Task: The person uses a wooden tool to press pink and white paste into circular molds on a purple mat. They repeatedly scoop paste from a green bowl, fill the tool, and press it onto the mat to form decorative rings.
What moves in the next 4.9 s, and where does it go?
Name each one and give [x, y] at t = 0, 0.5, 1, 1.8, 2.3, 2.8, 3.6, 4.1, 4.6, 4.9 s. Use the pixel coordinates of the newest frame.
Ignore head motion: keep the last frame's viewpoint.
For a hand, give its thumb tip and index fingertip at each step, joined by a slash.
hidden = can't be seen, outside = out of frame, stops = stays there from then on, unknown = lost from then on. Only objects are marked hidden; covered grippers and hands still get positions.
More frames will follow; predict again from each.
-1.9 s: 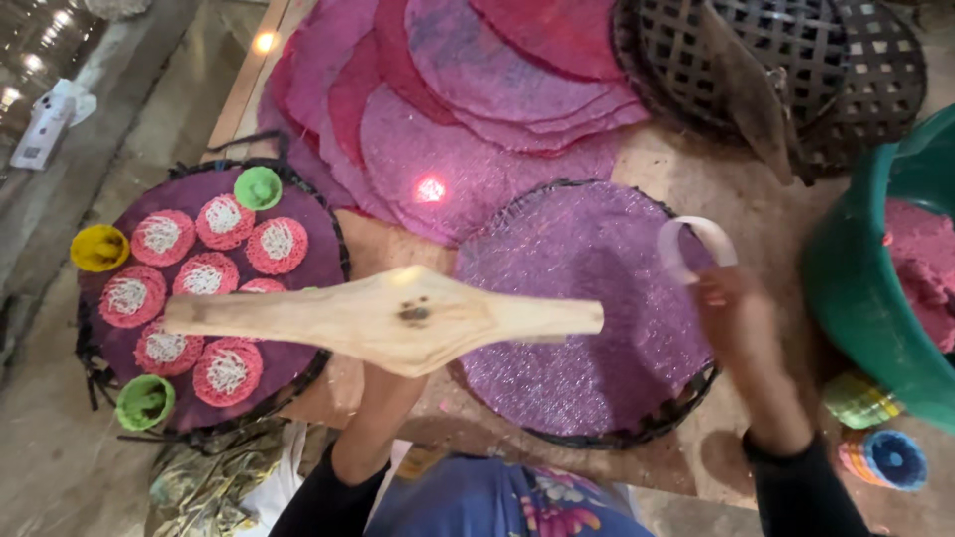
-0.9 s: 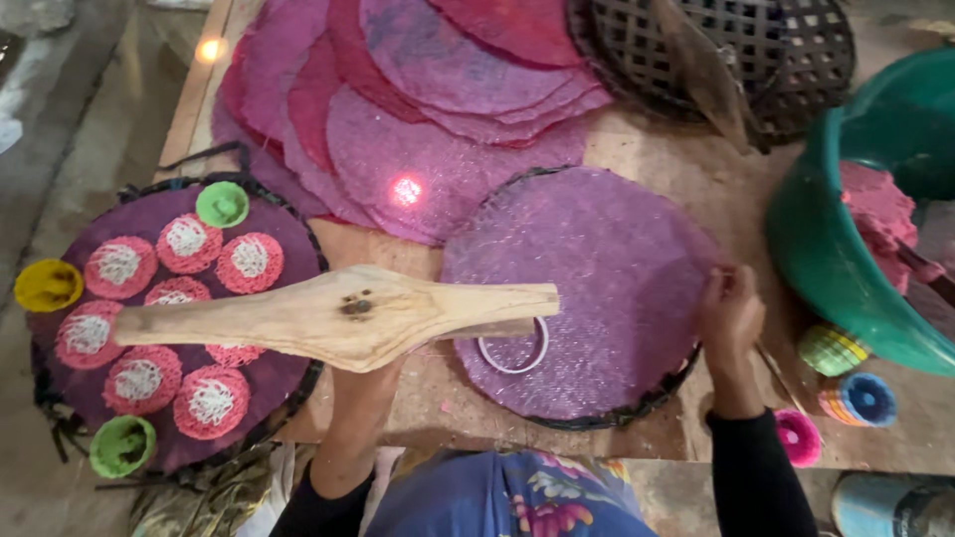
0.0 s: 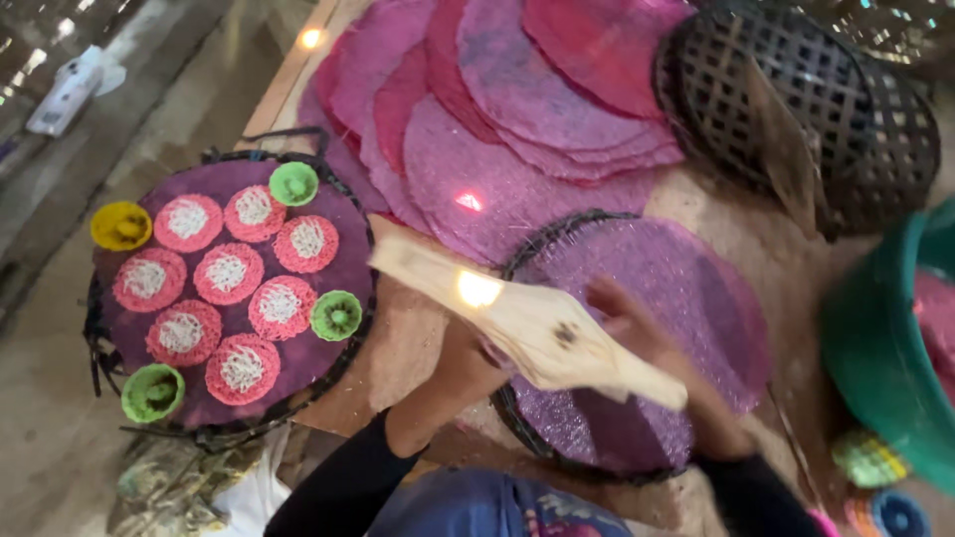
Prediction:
light wooden press handle with white plunger: [549, 337] [679, 336] [584, 303] [590, 311] [561, 298] [602, 309] [512, 255] [541, 236] [663, 219] [633, 228]
dark wooden press barrel with brass nozzle: [570, 348] [607, 345] [542, 310] [552, 322] [520, 300] [565, 317] [514, 271] [481, 240] [619, 230] [598, 237]
white plastic ring mold: [556, 354] [532, 330] [532, 330] [532, 330] [532, 330] [532, 330] [544, 331] [559, 299] [572, 271] [572, 271]
left hand: [535, 348]/[525, 313] [485, 274]/[518, 154] [449, 186]/[478, 199] [475, 202]/[484, 216] [436, 182]/[452, 196] [469, 201]/[521, 187] [530, 284]/[509, 234] [545, 258]/[533, 219] [508, 85]/[572, 60] [523, 98]/[543, 120]
right hand: [605, 339]/[588, 294] [742, 415]/[694, 376] [654, 332]/[625, 372] [638, 334]/[649, 386] [601, 330]/[621, 365] [647, 343]/[655, 379] [544, 356]/[554, 294] [627, 256]/[618, 225] [729, 283]/[677, 314] [687, 257]/[652, 298]

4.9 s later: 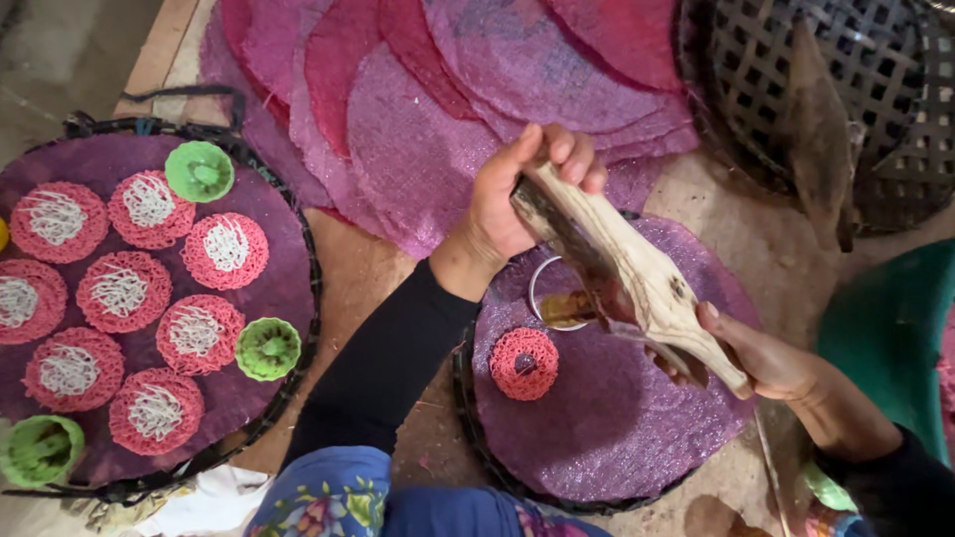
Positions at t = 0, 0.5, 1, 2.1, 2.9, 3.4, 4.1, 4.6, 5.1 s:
light wooden press handle with white plunger: [654, 291] [624, 277] [641, 280] [643, 269] [461, 288] [498, 338] outside outside outside
dark wooden press barrel with brass nozzle: [609, 295] [574, 272] [594, 282] hidden hidden hidden outside outside outside
white plastic ring mold: [564, 292] [564, 292] [564, 292] [564, 292] [624, 373] [556, 440] [576, 434] stops
left hand: [529, 124]/[555, 161] [516, 124]/[514, 167] [527, 142]/[521, 178] [618, 294]/[619, 267] [513, 313]/[501, 284] [553, 362]/[552, 337] outside outside outside
right hand: [705, 307]/[657, 344] [671, 298]/[651, 337] [689, 296]/[692, 354] [699, 305]/[653, 308] [613, 426]/[654, 322] [539, 485]/[611, 424] outside outside outside

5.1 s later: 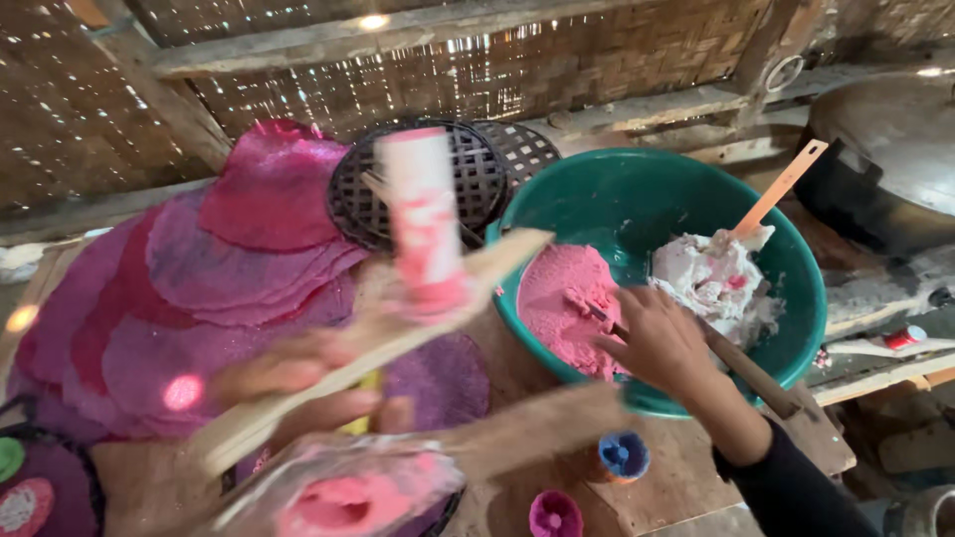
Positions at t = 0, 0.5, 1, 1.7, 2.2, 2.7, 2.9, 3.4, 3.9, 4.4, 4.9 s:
light wooden press handle with white plunger: [425, 298] [326, 312] [311, 320] [331, 339] [351, 332] [433, 292] [370, 290] [321, 272] [339, 265] [325, 268] [341, 291]
dark wooden press barrel with brass nozzle: [358, 492] [321, 474] [333, 462] [372, 460] [363, 465] [450, 354] [427, 376] [390, 329] [404, 320] [392, 316] [398, 382]
wooden-handled knife for pink paste: [612, 316] [582, 297] [627, 246] [625, 246] [622, 316] [589, 386] [563, 379] [484, 402] [491, 381] [501, 403] [593, 351]
left hand: [392, 465]/[382, 405] [277, 462]/[297, 398] [273, 448]/[243, 401] [301, 466]/[274, 429] [339, 400]/[304, 386] [466, 319]/[440, 313] [437, 339]/[411, 333] [407, 340]/[384, 306] [419, 346]/[408, 319] [411, 346]/[401, 322] [402, 358]/[392, 334]
right hand: [602, 330]/[611, 294] [623, 315]/[603, 297] [644, 246]/[643, 245] [609, 253]/[595, 255] [629, 323]/[604, 318] [627, 405]/[614, 410] [581, 391]/[571, 395] [533, 463]/[519, 395] [511, 415]/[514, 391] [523, 426]/[520, 407] [617, 365]/[612, 374]

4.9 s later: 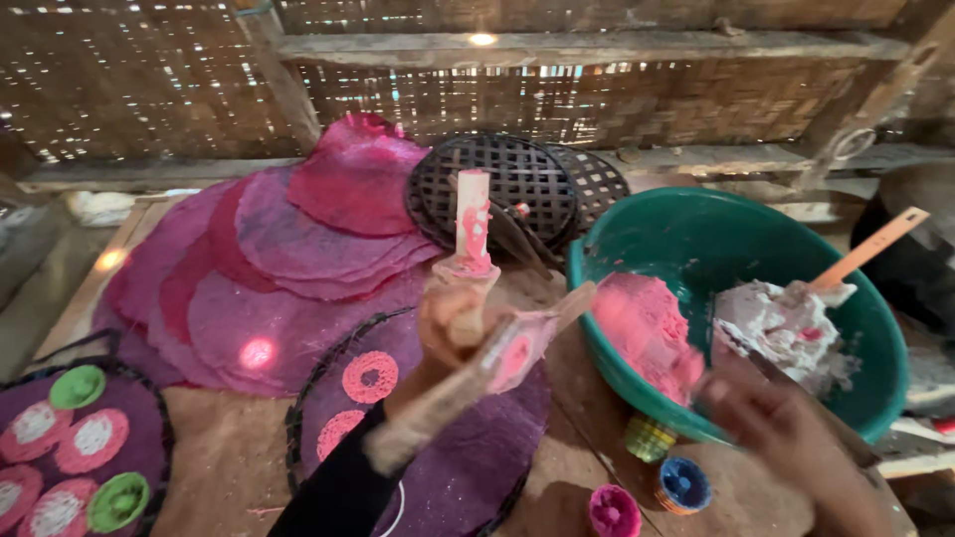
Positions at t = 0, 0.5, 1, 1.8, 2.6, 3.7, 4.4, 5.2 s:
light wooden press handle with white plunger: [470, 265] [521, 466] [505, 403] [403, 427] [326, 464] [302, 477] [391, 428] [237, 470]
dark wooden press barrel with brass nozzle: [507, 358] [381, 354] [338, 481] [299, 500] [296, 502] [271, 509] [324, 471] [107, 522]
white plastic ring mold: [375, 506] [375, 506] [375, 506] [375, 506] [375, 506] [375, 506] [375, 506] [353, 520]
wooden-handled knife for pink paste: [683, 370] [753, 358] stops
left hand: [517, 335]/[506, 313] [439, 358]/[427, 337] [382, 488]/[350, 474] [326, 530]/[283, 462] [118, 459]/[154, 449] [116, 456]/[142, 460] [264, 507]/[284, 429] [267, 489]/[235, 453]
right hand: [710, 387]/[699, 397] [570, 400]/[561, 380] [513, 413]/[491, 362] [441, 491]/[433, 479] [417, 450]/[430, 468] [366, 479]/[417, 481] [415, 450]/[436, 463] outside/[336, 473]

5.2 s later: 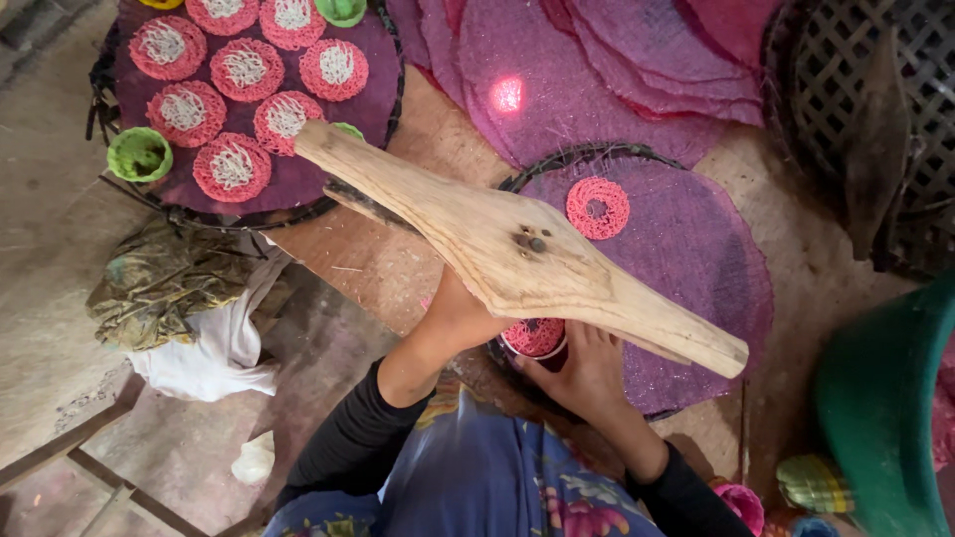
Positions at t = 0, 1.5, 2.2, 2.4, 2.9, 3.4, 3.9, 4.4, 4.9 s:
light wooden press handle with white plunger: [522, 257] [731, 245] [678, 261] [694, 264] [657, 239] [724, 249] [560, 189] [514, 216] [519, 214]
dark wooden press barrel with brass nozzle: [395, 221] [678, 258] [631, 260] [649, 264] [613, 245] [674, 252] [581, 246] [486, 240] [504, 251]
white plastic ring mold: [534, 331] [615, 265] [615, 265] [615, 265] [615, 265] [615, 265] [637, 268] [643, 263] [646, 270]
left hand: [545, 298]/[524, 235] [632, 110]/[710, 78] [590, 114]/[585, 152] [597, 125]/[590, 163] [565, 97]/[553, 139] [618, 149]/[666, 141] [599, 222]/[589, 182] [557, 255]/[544, 213] [561, 259]/[551, 221]
right hand: [519, 360]/[563, 297] [776, 335]/[712, 324] [702, 294]/[701, 338] [713, 290]/[726, 340] [672, 271]/[694, 306] [739, 291]/[741, 329] [620, 303]/[655, 231] [615, 291]/[645, 238] [629, 290]/[652, 241]

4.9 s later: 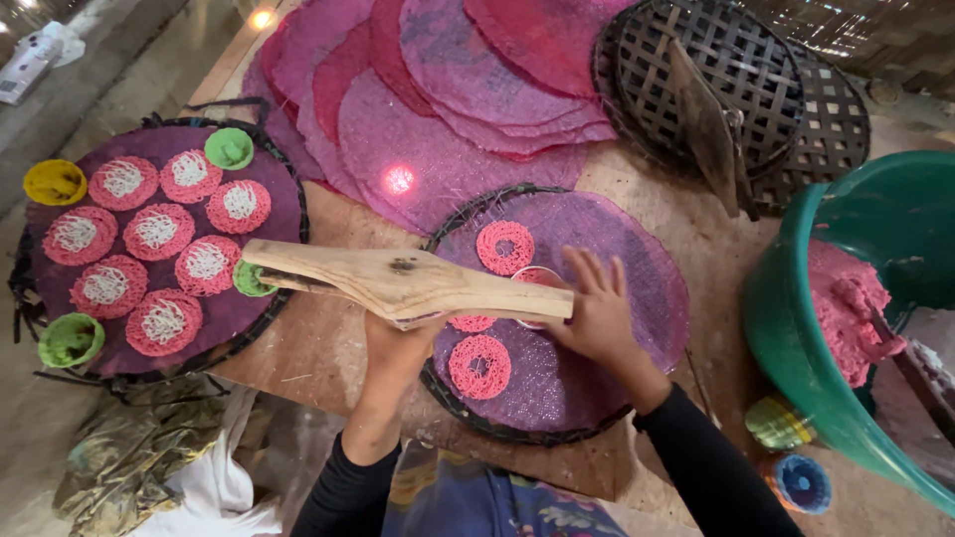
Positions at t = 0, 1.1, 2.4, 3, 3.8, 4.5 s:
light wooden press handle with white plunger: [403, 280] [384, 272] [362, 279] [507, 284] [775, 397] [856, 303]
dark wooden press barrel with brass nozzle: [400, 316] [387, 306] [352, 313] [467, 346] [652, 400] [678, 400]
white plastic ring mold: [539, 297] [569, 337] [577, 310] [577, 310] [577, 310] hidden
round purple mesh mat: [560, 310] [560, 310] [570, 326] [595, 305] stops
round black woven tray: [542, 313] [542, 313] [554, 330] [580, 297] stops
left hand: [452, 308]/[434, 279] [440, 298]/[425, 278] [423, 298]/[395, 264] [531, 294]/[525, 265] [639, 387]/[656, 367] [737, 420]/[755, 392]
right hand: [539, 319]/[543, 271] [558, 377]/[600, 285] [692, 323]/[675, 316] [696, 423]/[731, 401] [757, 355]/[805, 325] outside

